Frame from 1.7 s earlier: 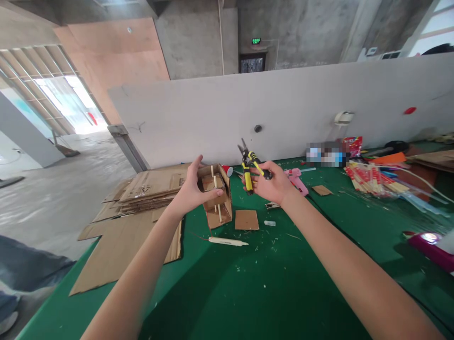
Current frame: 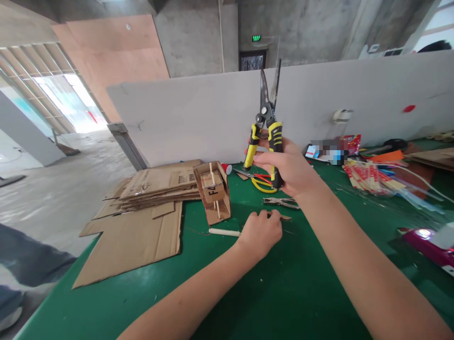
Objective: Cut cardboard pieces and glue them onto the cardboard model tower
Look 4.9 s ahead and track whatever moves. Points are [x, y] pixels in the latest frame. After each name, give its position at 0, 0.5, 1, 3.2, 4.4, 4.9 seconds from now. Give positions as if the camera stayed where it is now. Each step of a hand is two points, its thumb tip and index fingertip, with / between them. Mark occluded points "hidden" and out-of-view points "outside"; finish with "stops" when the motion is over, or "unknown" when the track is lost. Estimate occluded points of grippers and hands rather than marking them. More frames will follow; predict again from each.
yellow and black snips: [266, 125] [254, 147] [250, 193] [253, 198] stops
larger cardboard square: [281, 217] [268, 236] [268, 236] [275, 227] [280, 228] [280, 228]
white craft knife: [224, 232] [241, 240] [260, 248] [134, 231] stops
left hand: [273, 227]/[272, 225] [232, 239]/[239, 233] [248, 249]/[252, 246] [217, 179]/[197, 150] [220, 184]/[210, 160] [220, 185]/[208, 161]
right hand: [255, 157]/[256, 144] [252, 169]/[250, 154] [254, 205]/[254, 188] [283, 242]/[283, 240] unknown

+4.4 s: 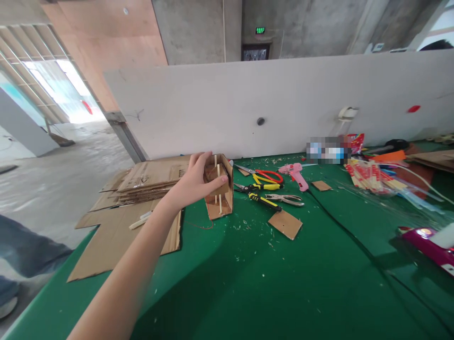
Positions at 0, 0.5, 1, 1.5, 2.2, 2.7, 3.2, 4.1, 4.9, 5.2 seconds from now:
yellow and black snips: [257, 194] [257, 194] [257, 194] [257, 194] [255, 189] [266, 157] [266, 161] [264, 172] [257, 173] [256, 172]
left hand: [225, 177]/[214, 152] [224, 179]/[212, 153] [220, 184]/[213, 154] [221, 184]/[216, 156] [216, 176]/[215, 158] [201, 171]/[212, 158] [204, 165]/[210, 154] [210, 176]/[217, 159] stops

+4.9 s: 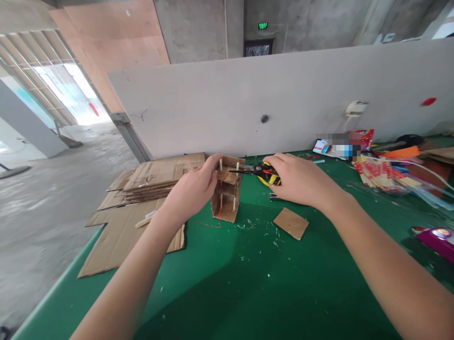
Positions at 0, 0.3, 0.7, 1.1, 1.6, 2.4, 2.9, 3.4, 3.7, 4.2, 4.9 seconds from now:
yellow and black snips: [262, 172] [261, 172] [262, 171] [262, 171] [261, 171] [262, 171] [261, 172] [259, 171] [261, 169] [260, 168] [277, 173]
left hand: [215, 172]/[222, 157] [215, 173]/[222, 158] [215, 174]/[223, 158] [216, 175]/[224, 158] [216, 175]/[225, 157] [217, 176]/[226, 157] [218, 176]/[227, 156] [235, 173]/[236, 161] [236, 171]/[238, 161] [234, 174]/[232, 159] [231, 174]/[233, 156]
right hand: [275, 181]/[264, 167] [272, 180]/[264, 167] [276, 180]/[265, 166] [277, 179]/[266, 167] [281, 178]/[267, 167] [282, 177]/[267, 169] [283, 179]/[265, 169] [281, 177]/[265, 168] [281, 174]/[265, 164] [279, 171]/[263, 162] [271, 180]/[283, 171]

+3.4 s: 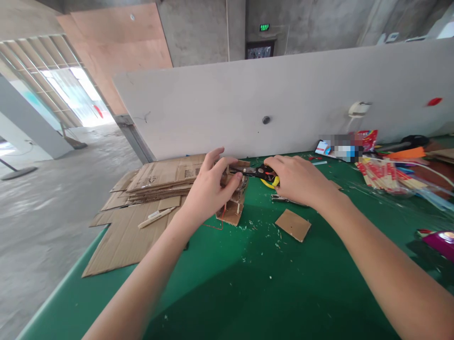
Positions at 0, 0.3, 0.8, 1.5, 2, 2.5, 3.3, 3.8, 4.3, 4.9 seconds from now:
yellow and black snips: [261, 173] [262, 171] [261, 170] [279, 175] [264, 194] [271, 198] stops
left hand: [237, 174]/[238, 162] [238, 173]/[239, 163] [236, 175]/[234, 161] [233, 176]/[235, 158] [227, 171]/[235, 158] [226, 170]/[230, 158] [228, 172]/[231, 159] stops
right hand: [282, 179]/[266, 169] [283, 175]/[266, 166] [280, 173]/[265, 164] [273, 182]/[284, 173] [264, 204]/[270, 192] [240, 202]/[242, 205] [240, 200]/[238, 202] [239, 201]/[239, 200] [240, 200]/[241, 202] [234, 211]/[232, 209]

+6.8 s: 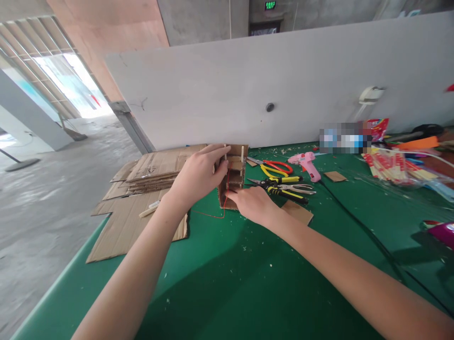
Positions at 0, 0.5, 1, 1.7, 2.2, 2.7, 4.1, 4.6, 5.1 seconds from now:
yellow and black snips: [277, 185] [277, 185] [277, 185] [277, 185] [277, 185] [277, 185] [277, 185] [277, 185] [268, 183]
small cardboard piece: [335, 176] [335, 176] [335, 176] [335, 176] [335, 176] hidden [211, 137] stops
left hand: [225, 161]/[233, 149] [225, 161]/[233, 149] [225, 161]/[233, 144] [227, 168]/[221, 145] [231, 169]/[217, 137] [219, 151]/[208, 116] [210, 146]/[207, 132] [213, 147]/[206, 142] [212, 147]/[204, 144]
right hand: [240, 198]/[228, 199] [244, 200]/[235, 203] [257, 218]/[265, 220] [282, 187]/[295, 193] [343, 155]/[349, 153] unknown

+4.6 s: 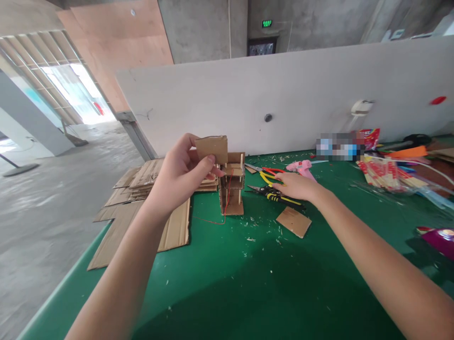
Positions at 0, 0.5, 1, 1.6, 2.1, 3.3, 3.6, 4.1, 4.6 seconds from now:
yellow and black snips: [274, 194] [267, 192] [280, 181] [281, 223] [271, 227] [273, 234] [275, 236] [282, 237] [277, 242]
small cardboard piece: [212, 149] [211, 150] [219, 148] [239, 182] [251, 197] [258, 208] [261, 210] [268, 213] [262, 216]
left hand: [218, 159]/[211, 154] [217, 159]/[209, 157] [224, 160]/[218, 162] [241, 189]/[234, 200] [249, 203]/[241, 215] [255, 212]/[249, 225] [256, 212]/[250, 227] [261, 220]/[255, 235] [263, 225]/[257, 243]
right hand: [272, 185]/[273, 184] [269, 209]/[265, 186] [274, 191]/[278, 183] [265, 230]/[260, 225] [255, 229]/[251, 212] [257, 229]/[264, 236] [257, 232]/[263, 236] [260, 232]/[259, 234] [261, 235]/[267, 243]

